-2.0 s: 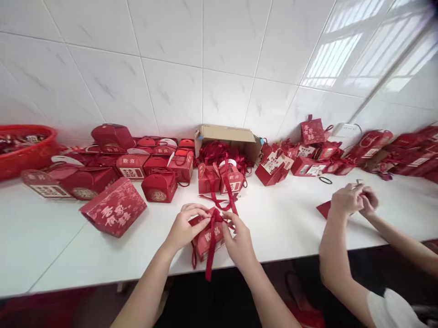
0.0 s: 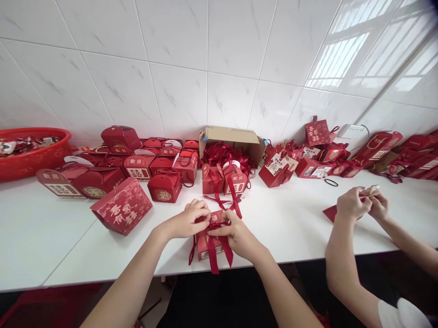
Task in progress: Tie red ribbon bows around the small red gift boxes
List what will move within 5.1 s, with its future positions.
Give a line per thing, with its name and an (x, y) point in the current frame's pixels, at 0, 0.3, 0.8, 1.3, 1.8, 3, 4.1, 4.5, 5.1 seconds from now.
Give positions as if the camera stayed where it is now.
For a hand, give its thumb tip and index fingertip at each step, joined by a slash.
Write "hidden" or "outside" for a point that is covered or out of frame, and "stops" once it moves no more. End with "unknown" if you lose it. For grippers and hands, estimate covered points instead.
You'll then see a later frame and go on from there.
left hand: (209, 221)/(206, 228) (212, 226)/(207, 228) (210, 226)/(210, 226) (213, 224)/(208, 227) (204, 226)/(206, 230) (219, 223)/(213, 224) (218, 222)/(213, 222) (218, 223)/(213, 222) (219, 225)/(212, 225)
right hand: (225, 231)/(206, 235) (225, 231)/(206, 235) (225, 230)/(207, 233) (223, 229)/(207, 234) (225, 230)/(207, 234) (227, 226)/(216, 233) (233, 214)/(228, 212) (228, 219)/(219, 211) (226, 219)/(221, 216)

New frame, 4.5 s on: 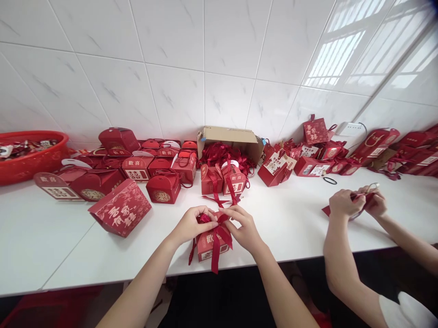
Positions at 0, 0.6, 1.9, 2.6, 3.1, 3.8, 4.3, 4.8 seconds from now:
left hand: (217, 223)/(212, 222) (218, 225)/(211, 225) (218, 227)/(205, 227) (220, 226)/(212, 225) (219, 229)/(213, 226) stops
right hand: (227, 219)/(218, 211) (225, 219)/(219, 216) (233, 218)/(232, 229) (227, 223)/(224, 222) (224, 238)/(228, 228) (216, 222)/(228, 233) (223, 218)/(221, 223) (225, 216)/(222, 221)

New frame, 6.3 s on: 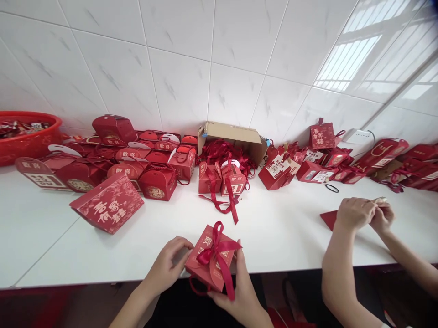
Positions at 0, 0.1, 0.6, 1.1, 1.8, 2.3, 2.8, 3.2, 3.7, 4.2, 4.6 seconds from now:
red gift box with gold characters and ribbon bow: (212, 259) (216, 261) (287, 203) stops
red floral triangular gift box: (108, 203) (108, 203) (108, 203) (108, 203) (138, 235) (149, 234) (162, 225) stops
short red handle strap: hidden hidden hidden (235, 201) (235, 201) (236, 200) (240, 204) (244, 242) (245, 249) (238, 267) (233, 275)
left hand: (192, 251)/(194, 252) (194, 252)/(195, 252) (194, 255)/(194, 251) (108, 224)/(56, 220) (117, 233)/(115, 224) (135, 230)/(130, 228) unknown
right hand: (214, 296)/(236, 243) (221, 291)/(244, 242) (257, 228)/(276, 217) (232, 246)/(227, 232) (241, 247)/(236, 244) (241, 197)/(241, 198) (238, 224)/(233, 221) (243, 274)/(240, 274) (243, 281)/(243, 280) (235, 277)/(234, 277) (235, 279)/(234, 279)

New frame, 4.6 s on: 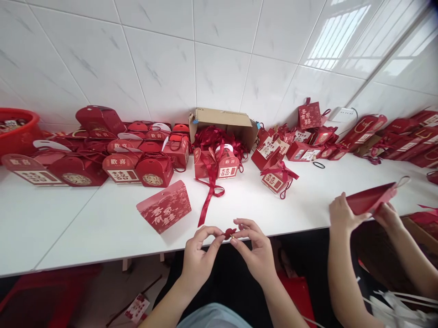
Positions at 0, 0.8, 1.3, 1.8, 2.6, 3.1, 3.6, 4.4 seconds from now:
red floral triangular gift box: (165, 207) (169, 208) (215, 227) (215, 229) (217, 230) (227, 238) stops
short red handle strap: (229, 233) (222, 253) (222, 233) (213, 232) (211, 234) (199, 231) (210, 233) (213, 235)
left hand: (221, 235)/(223, 238) (162, 209)/(158, 198) (206, 223)/(210, 223) (207, 226)/(213, 225) (217, 229)/(201, 211) (191, 231)/(195, 232) (210, 218)/(216, 217) (222, 230)/(228, 225)
right hand: (232, 239)/(231, 239) (224, 257)/(227, 255) (222, 233)/(221, 234) (217, 230)/(216, 229) (222, 230)/(226, 234) (234, 233)/(239, 235) (232, 243)/(235, 246) (231, 241)/(232, 243)

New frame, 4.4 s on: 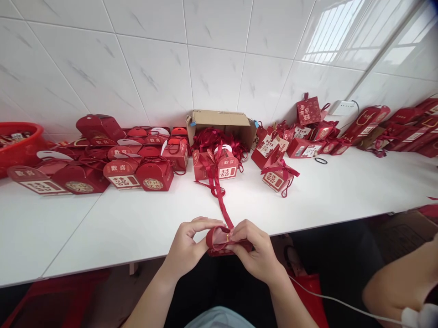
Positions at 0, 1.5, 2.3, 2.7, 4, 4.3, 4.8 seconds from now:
red floral triangular gift box: (227, 242) (224, 234) (219, 242) (221, 243) (300, 164) stops
short red handle strap: (211, 238) (214, 256) (215, 249) (213, 248) hidden hidden hidden
plain shiny red gift box: hidden hidden hidden hidden (145, 192) (149, 198) (191, 221)
long red satin ribbon: (221, 200) (221, 200) (221, 200) (221, 200) (221, 200) (214, 204) (251, 209)
left hand: (221, 232)/(227, 227) (222, 245)/(227, 247) (217, 242)/(226, 236) (213, 243)/(219, 229) (156, 199)/(126, 184) (161, 203)/(145, 191) (182, 235)/(187, 212)
right hand: (231, 243)/(231, 245) (228, 244)/(224, 234) (227, 241)/(221, 237) (223, 245)/(223, 234) (221, 241)/(222, 213) (224, 246)/(212, 237) (278, 240)/(275, 230)

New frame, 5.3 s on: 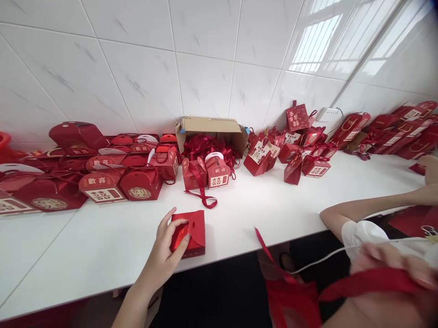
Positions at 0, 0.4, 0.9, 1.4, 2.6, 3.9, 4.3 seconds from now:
plain shiny red gift box: (188, 234) (201, 233) (202, 234) (203, 234) (197, 239) (205, 232) (205, 232)
long red satin ribbon: (335, 290) (228, 263) (220, 251) (220, 248) (174, 230) (196, 218) (181, 224)
left hand: (185, 234)/(188, 224) (201, 235)/(206, 222) (202, 232)/(208, 221) (198, 224)/(202, 226) (174, 234)/(174, 227) (181, 224)/(178, 232) (162, 232)/(160, 238)
right hand: (357, 247)/(353, 242) (220, 227)/(227, 227) (210, 227)/(218, 224) (216, 216)/(218, 218) (196, 223)/(195, 232) (277, 201)/(279, 194) (274, 206)/(272, 202)

